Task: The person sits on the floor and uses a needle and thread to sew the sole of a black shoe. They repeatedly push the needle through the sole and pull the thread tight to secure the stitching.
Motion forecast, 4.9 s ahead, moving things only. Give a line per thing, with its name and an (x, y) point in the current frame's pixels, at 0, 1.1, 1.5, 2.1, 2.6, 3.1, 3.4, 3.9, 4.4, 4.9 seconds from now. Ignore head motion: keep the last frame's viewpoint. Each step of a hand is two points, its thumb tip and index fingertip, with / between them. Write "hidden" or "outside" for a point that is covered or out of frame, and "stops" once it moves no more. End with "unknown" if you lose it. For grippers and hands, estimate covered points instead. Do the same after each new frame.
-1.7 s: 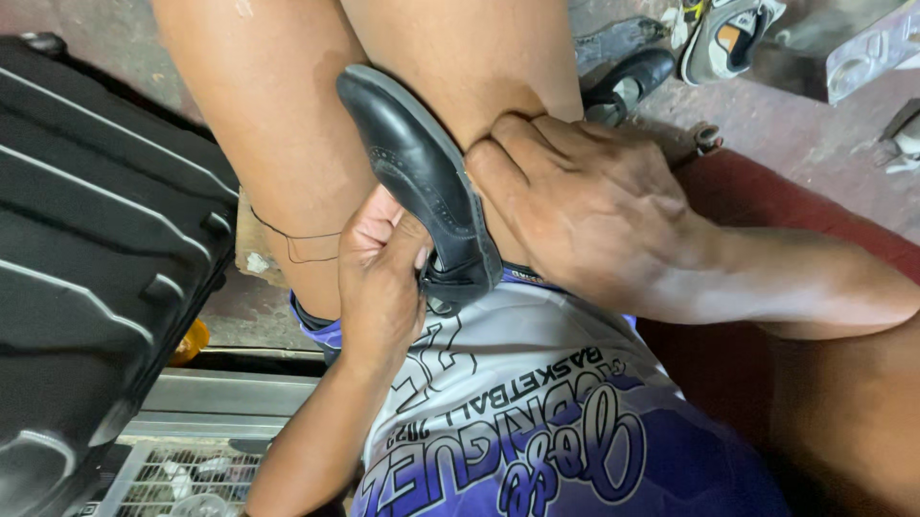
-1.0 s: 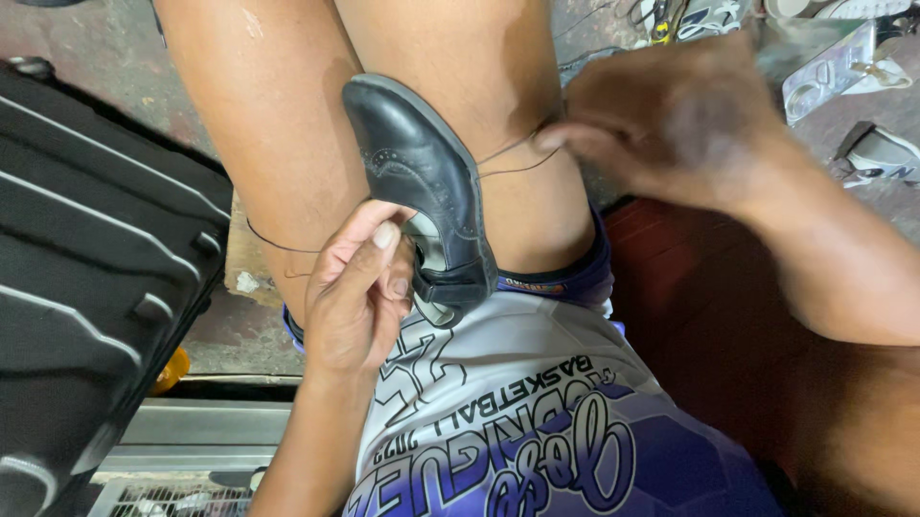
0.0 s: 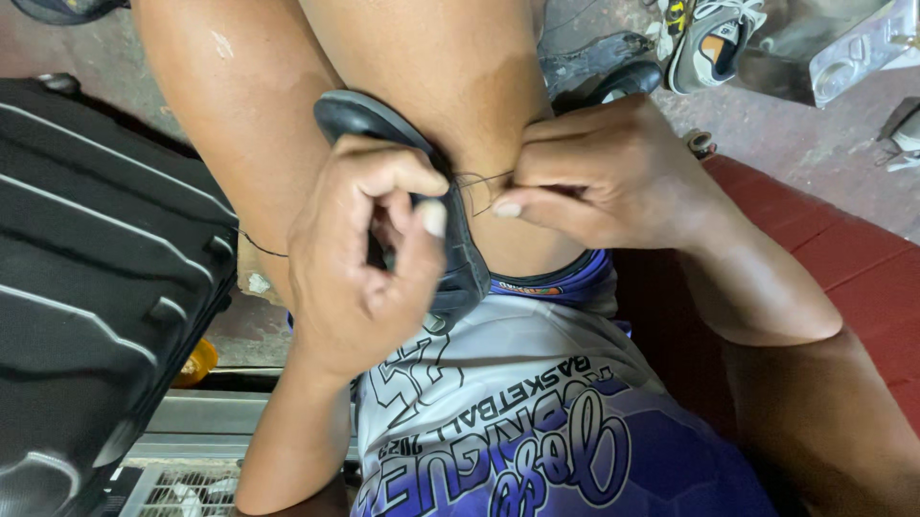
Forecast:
black leather strap shoe: (438, 215) (333, 185) (325, 185) (383, 201) (385, 205) (398, 203) (402, 205) (404, 204) (392, 218) (388, 207)
wooden-handled sewing awl: (553, 188) (528, 204) (525, 199) (521, 193) (517, 187) (506, 189) (511, 181) (517, 180) (471, 206) (462, 191)
black sewing thread: (483, 187) (445, 218) (468, 168) (460, 218) (456, 182) (462, 180) (464, 182) (466, 180) (455, 189) (343, 246)
left hand: (433, 204)/(425, 178) (480, 240)/(415, 123) (474, 244)/(382, 126) (459, 231)/(367, 105) (358, 250)/(332, 227) (338, 247)/(324, 238) (340, 254)/(328, 250) (333, 268)/(321, 259) (349, 272)/(299, 325) (293, 255)/(254, 236)
right hand: (497, 211)/(547, 198) (480, 218)/(476, 196) (757, 52)/(739, 39) (504, 204)/(468, 145) (487, 222)/(476, 126) (443, 238)/(453, 124) (449, 226)/(459, 128) (452, 220)/(467, 124) (412, 240)/(419, 141) (413, 236)/(421, 129)

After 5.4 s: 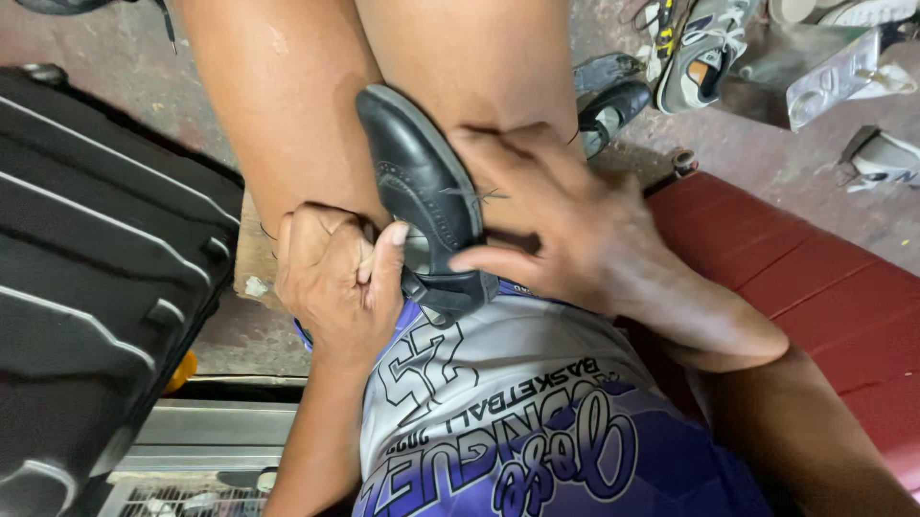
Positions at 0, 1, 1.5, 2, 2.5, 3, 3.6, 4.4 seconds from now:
black leather strap shoe: (428, 201) (420, 207) (422, 226) (417, 213) (418, 258) (425, 231) (423, 215) (426, 208)
wooden-handled sewing awl: (489, 194) (517, 190) (590, 157) (659, 127) (555, 189) (523, 226) (534, 219) (475, 192)
black sewing thread: (492, 194) (273, 253) (526, 134) (511, 157) (485, 188) (506, 143) stops
left hand: (404, 221)/(364, 269) (410, 236)/(391, 240) (417, 254)/(400, 264) (438, 256)/(410, 252) (411, 295)/(423, 250) (425, 277)/(434, 247) (425, 253)/(430, 222) (438, 248)/(440, 216)
right hand: (466, 272)/(474, 134) (467, 212)/(486, 214) (399, 188)/(433, 193) (711, 54)/(645, 65) (571, 196)/(551, 165) (473, 236)/(473, 212) (501, 209)/(467, 181) (519, 200)/(483, 176)

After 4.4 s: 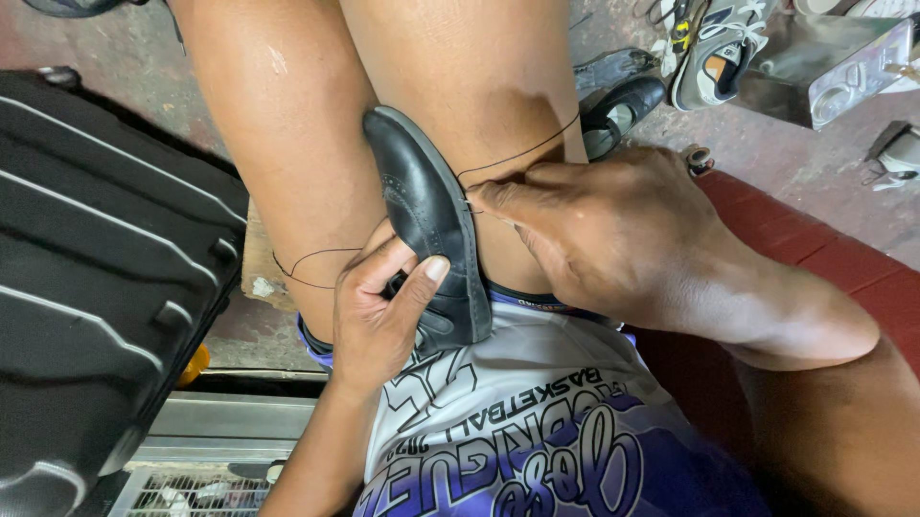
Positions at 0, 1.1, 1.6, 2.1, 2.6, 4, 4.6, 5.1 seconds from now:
black leather strap shoe: (431, 223) (424, 226) (428, 240) (449, 215) (455, 212) (431, 230) (434, 221) (431, 213)
wooden-handled sewing awl: (482, 211) (452, 199) (537, 198) (574, 187) (577, 201) (474, 220) hidden hidden
black sewing thread: (510, 157) (510, 157) (376, 268) (239, 254) (283, 280) (298, 287) (507, 176) (524, 172)
left hand: (444, 264)/(446, 231) (439, 253)/(437, 248) (338, 280)/(353, 281) (384, 251)/(351, 212) (395, 246)/(423, 240) (438, 242)/(442, 237) (433, 248)/(441, 234) (394, 257)/(383, 232)
right hand: (527, 220)/(489, 195) (462, 193)/(480, 192) (495, 207)/(490, 197) (534, 194)/(527, 184) (541, 210)/(529, 198) (504, 233)/(487, 214) (497, 225)/(569, 189) (574, 171)/(649, 177)

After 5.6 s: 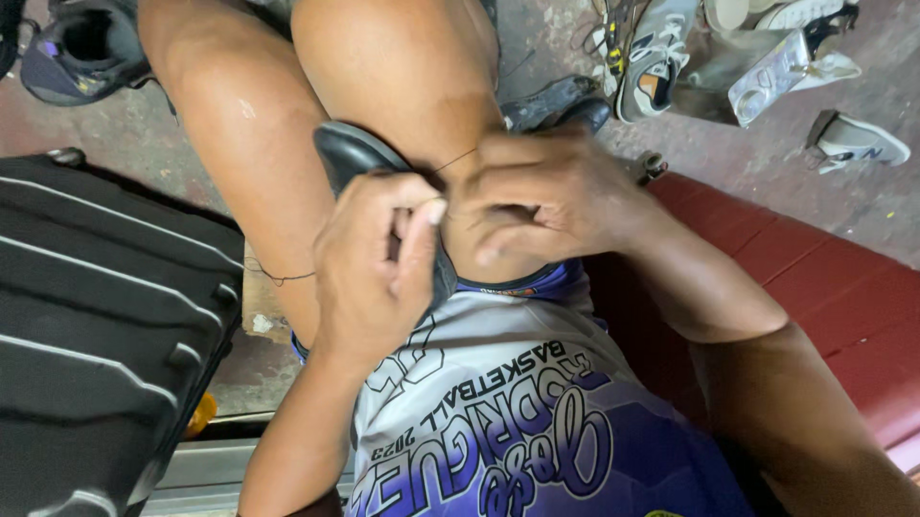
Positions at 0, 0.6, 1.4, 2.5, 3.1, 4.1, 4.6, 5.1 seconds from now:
black leather strap shoe: (377, 165) (375, 188) (364, 168) (399, 220) (398, 216) (401, 205) (394, 211) (400, 223)
wooden-handled sewing awl: hidden (555, 220) hidden (496, 195) (467, 199) (441, 181) (476, 184) (512, 164)
black sewing thread: (457, 159) (484, 214) (474, 180) (477, 178) (341, 263) (455, 192) (279, 258) (511, 147)
left hand: (430, 207)/(425, 199) (434, 247)/(427, 167) (463, 238)/(413, 126) (375, 270)/(347, 252) (211, 284)/(217, 324) (355, 232)/(345, 277) (389, 232)/(371, 235) (408, 251)/(392, 260)
right hand: (472, 242)/(485, 189) (491, 238)/(496, 226) (730, 81)/(712, 79) (469, 233)/(461, 144) (416, 222)/(423, 144) (411, 231)/(428, 147) (421, 203)/(449, 205) (380, 206)/(413, 205)

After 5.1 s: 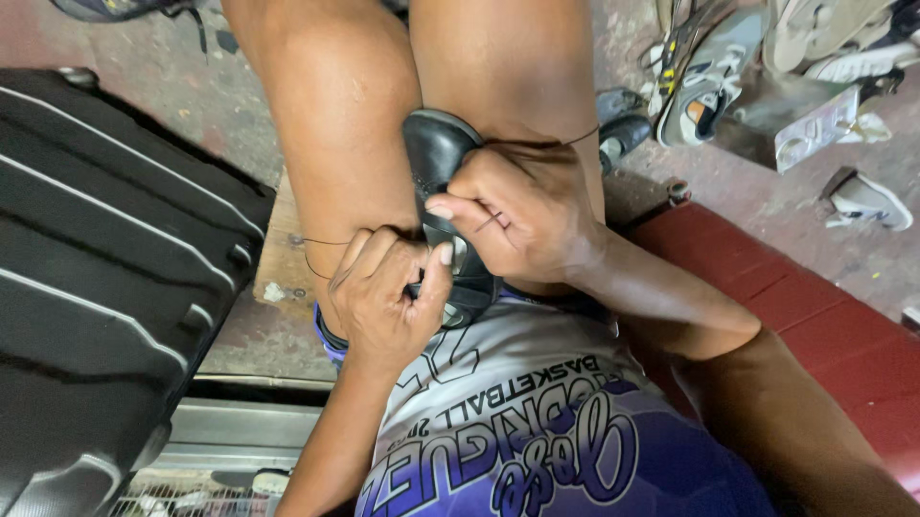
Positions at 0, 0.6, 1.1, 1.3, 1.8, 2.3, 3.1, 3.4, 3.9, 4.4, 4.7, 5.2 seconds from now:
black leather strap shoe: (443, 215) (438, 194) (438, 211) (436, 208) (442, 204) (444, 200) (442, 207) (436, 215) (441, 201) (446, 200) (448, 198) (446, 207)
wooden-handled sewing awl: (582, 168) (618, 147) (568, 213) (561, 213) (492, 181) (504, 179) (524, 175) (534, 179) (557, 169) (565, 169) (571, 175) (508, 188)
black sewing thread: (553, 142) (522, 159) (328, 246) (328, 246) (328, 246) (328, 246) (328, 246) (339, 275) (378, 262) (370, 242) (305, 243) (324, 245)
left hand: (448, 245)/(431, 254) (475, 235)/(450, 225) (460, 249)/(453, 237) (459, 250)/(453, 236) (467, 249)/(460, 237) (471, 243)/(459, 234) (433, 257)/(435, 250) (209, 250)/(215, 251) (352, 246)/(341, 241) (279, 286)/(296, 287) (398, 242)/(419, 242) (437, 220)/(454, 213)
right hand: (433, 198)/(469, 201) (628, 106)/(599, 116) (528, 202)/(498, 172) (525, 203)/(494, 173) (538, 198)/(503, 173) (520, 177)/(501, 166) (489, 185)/(497, 174) (512, 189)/(494, 171) (523, 177)/(507, 162) (525, 177)/(515, 165) (524, 181)/(515, 170) (526, 198)/(519, 180)

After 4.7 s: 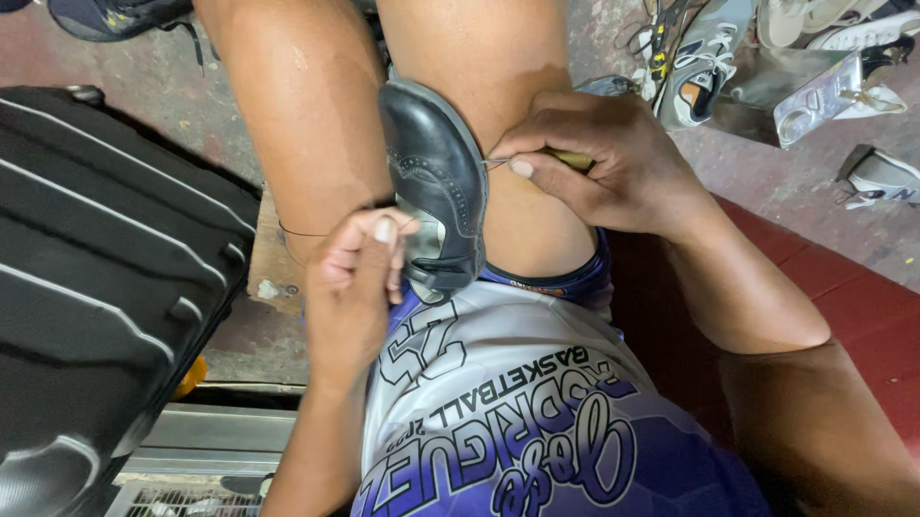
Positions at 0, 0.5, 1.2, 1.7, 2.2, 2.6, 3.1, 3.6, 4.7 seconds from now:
black leather strap shoe: (437, 187) (437, 198) (436, 194) (435, 189) (434, 193) (432, 190) (419, 124) (467, 190) (468, 159)
wooden-handled sewing awl: (558, 158) (490, 169) (499, 156) (505, 147) hidden hidden hidden (521, 168) hidden
black sewing thread: (299, 234) (318, 238) (325, 232) (317, 230) (490, 161) (519, 144) (534, 145) (483, 163) (512, 151)
left hand: (386, 230)/(409, 232) (428, 211)/(445, 204) (437, 206)/(451, 200) (426, 213)/(441, 199) (405, 230)/(415, 204) (415, 226)/(411, 207) (533, 170)/(520, 136) (457, 155)/(437, 124) (529, 195)/(464, 59)
right hand: (511, 166)/(500, 155) (508, 179)/(501, 161) (502, 171)/(512, 152) (495, 177)/(541, 134) (513, 157)/(583, 133) (568, 128)/(637, 107) (546, 162)/(621, 142) (500, 185)/(513, 151) (762, 38)/(767, 44)

